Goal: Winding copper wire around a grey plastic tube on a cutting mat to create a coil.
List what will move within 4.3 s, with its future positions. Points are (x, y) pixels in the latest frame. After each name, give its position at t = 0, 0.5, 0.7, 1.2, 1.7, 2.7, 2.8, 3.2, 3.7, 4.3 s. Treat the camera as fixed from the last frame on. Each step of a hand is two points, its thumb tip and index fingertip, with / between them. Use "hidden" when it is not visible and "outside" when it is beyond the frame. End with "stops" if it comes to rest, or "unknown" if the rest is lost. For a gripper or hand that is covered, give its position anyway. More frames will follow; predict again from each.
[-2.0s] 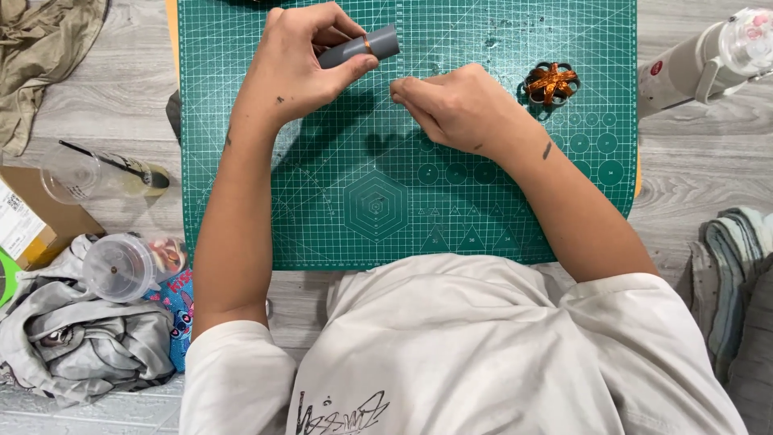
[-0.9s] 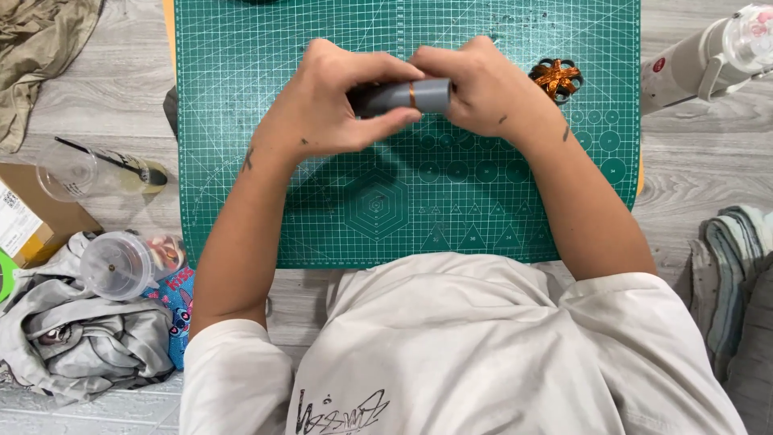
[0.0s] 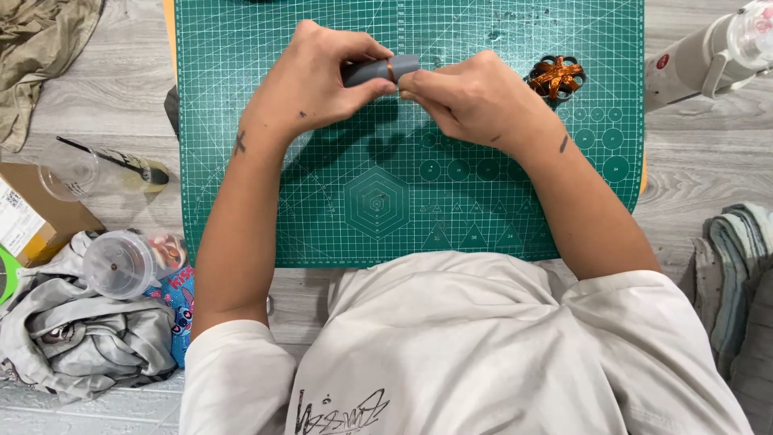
grey plastic tube: (379, 70) (410, 103) (410, 104) (365, 44) (383, 80) (362, 47) (364, 48) (370, 52) (414, 112) (371, 50)
left hand: (391, 88)/(390, 65) (414, 118)/(412, 91) (422, 126)/(419, 71) (380, 61)/(376, 35) (397, 98)/(401, 70) (376, 71)/(371, 29) (374, 70)/(371, 27) (374, 78)/(365, 35) (410, 130)/(406, 98) (384, 72)/(376, 30)
right hand: (413, 93)/(411, 92) (445, 62)/(428, 74) (433, 64)/(430, 77) (404, 95)/(407, 99) (424, 80)/(416, 86) (402, 94)/(409, 107) (402, 100)/(408, 108) (403, 113)/(411, 112) (448, 63)/(436, 74) (410, 92)/(410, 102)

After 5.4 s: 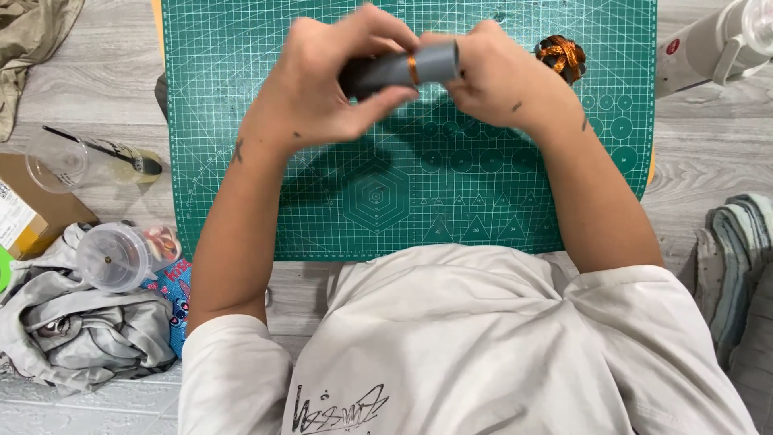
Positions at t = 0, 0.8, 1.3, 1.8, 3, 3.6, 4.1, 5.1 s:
grey plastic tube: (400, 70) (395, 62) (409, 76) (388, 58) (396, 67) (386, 46) (416, 84) (393, 66)
left hand: (414, 93)/(407, 49) (397, 81)/(391, 46) (405, 94)/(404, 62) (398, 79)/(409, 32) (408, 86)/(422, 35) (390, 67)/(398, 24) (416, 102)/(430, 57) (394, 87)/(407, 52)
right hand: (430, 71)/(436, 79) (426, 66)/(431, 69) (443, 34)/(442, 43) (429, 74)/(415, 79) (440, 62)/(439, 70) (421, 67)/(434, 78) (451, 29)/(443, 48) (436, 54)/(429, 67)

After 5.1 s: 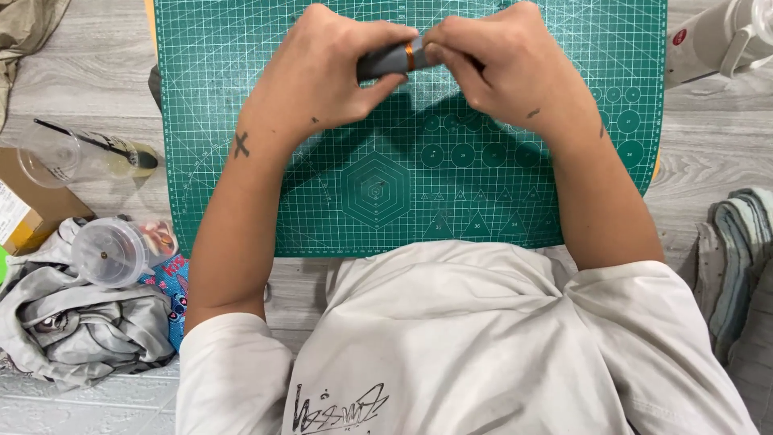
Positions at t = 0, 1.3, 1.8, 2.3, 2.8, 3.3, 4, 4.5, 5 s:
grey plastic tube: (396, 58) hidden hidden outside (97, 4) (337, 24) (372, 29) (384, 55) (414, 70)
copper-wound motor stator: hidden (482, 62) (511, 1) outside outside outside outside stops
right hand: (441, 45)/(434, 59) (475, 95)/(460, 54) (506, 28)/outside outside outside unknown

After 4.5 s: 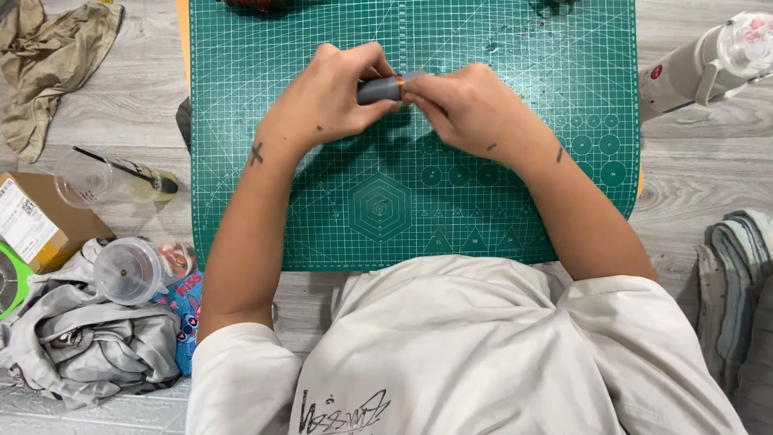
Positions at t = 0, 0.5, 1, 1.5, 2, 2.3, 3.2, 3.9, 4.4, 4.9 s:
grey plastic tube: (388, 88) (412, 98) (393, 85) (398, 86) (399, 78) (421, 114) (416, 108) (363, 33) (414, 88) (421, 98)
left hand: (391, 106)/(384, 84) (412, 122)/(419, 76) (391, 101)/(396, 76) (400, 106)/(408, 66) (397, 97)/(402, 68) (417, 135)/(419, 91) (406, 126)/(413, 96) (380, 54)/(370, 10) (408, 101)/(413, 72) (422, 117)/(433, 78)
right hand: (415, 99)/(417, 102) (437, 97)/(439, 105) (418, 108)/(426, 112) (447, 87)/(425, 91) (422, 107)/(437, 115) (445, 72)/(437, 84) (449, 73)/(440, 81) (415, 102)/(410, 108) (439, 71)/(433, 73) (453, 53)/(447, 65)

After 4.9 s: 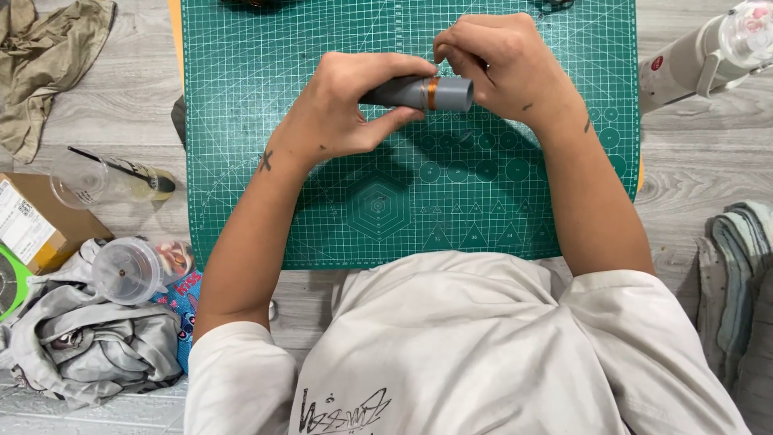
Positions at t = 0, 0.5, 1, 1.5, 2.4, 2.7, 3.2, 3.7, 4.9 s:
grey plastic tube: (417, 93) (372, 31) (351, 21) (385, 36) (347, 26) (376, 36) (422, 93) (397, 71) (414, 87)
left hand: (419, 112)/(429, 71) (384, 41)/(386, 4) (369, 30)/(374, 0) (398, 49)/(398, 23) (373, 30)/(369, 16) (385, 57)/(379, 21) (410, 108)/(418, 68) (410, 92)/(414, 54) (406, 92)/(407, 77)
right hand: (450, 46)/(443, 58) (434, 72)/(422, 75) (417, 65)/(418, 39) (427, 65)/(432, 68) (405, 70)/(400, 65) (408, 78)/(410, 79) (443, 48)/(439, 56) (454, 54)/(439, 59) (423, 65)/(432, 69)

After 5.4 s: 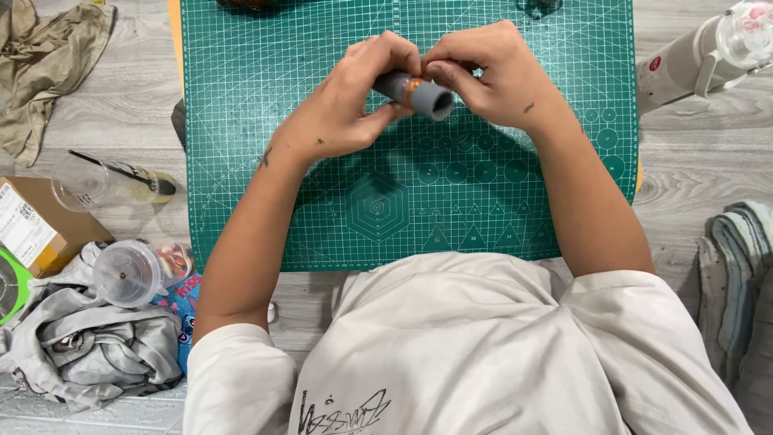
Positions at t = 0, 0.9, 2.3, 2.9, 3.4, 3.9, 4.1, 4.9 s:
grey plastic tube: (411, 92) (389, 56) (368, 66) (382, 74) (355, 58) (346, 59) (335, 55) (356, 73)
left hand: (405, 109)/(416, 78) (415, 67)/(407, 66) (392, 72)/(393, 74) (410, 78)/(407, 79) (396, 52)/(379, 58) (389, 52)/(370, 62) (378, 44)/(362, 55) (397, 73)/(381, 79)
right hand: (427, 65)/(427, 77) (419, 66)/(418, 72) (430, 55)/(431, 61) (413, 75)/(416, 78) (408, 75)/(419, 75) (423, 50)/(431, 50) (425, 51)/(431, 50) (403, 92)/(406, 80)

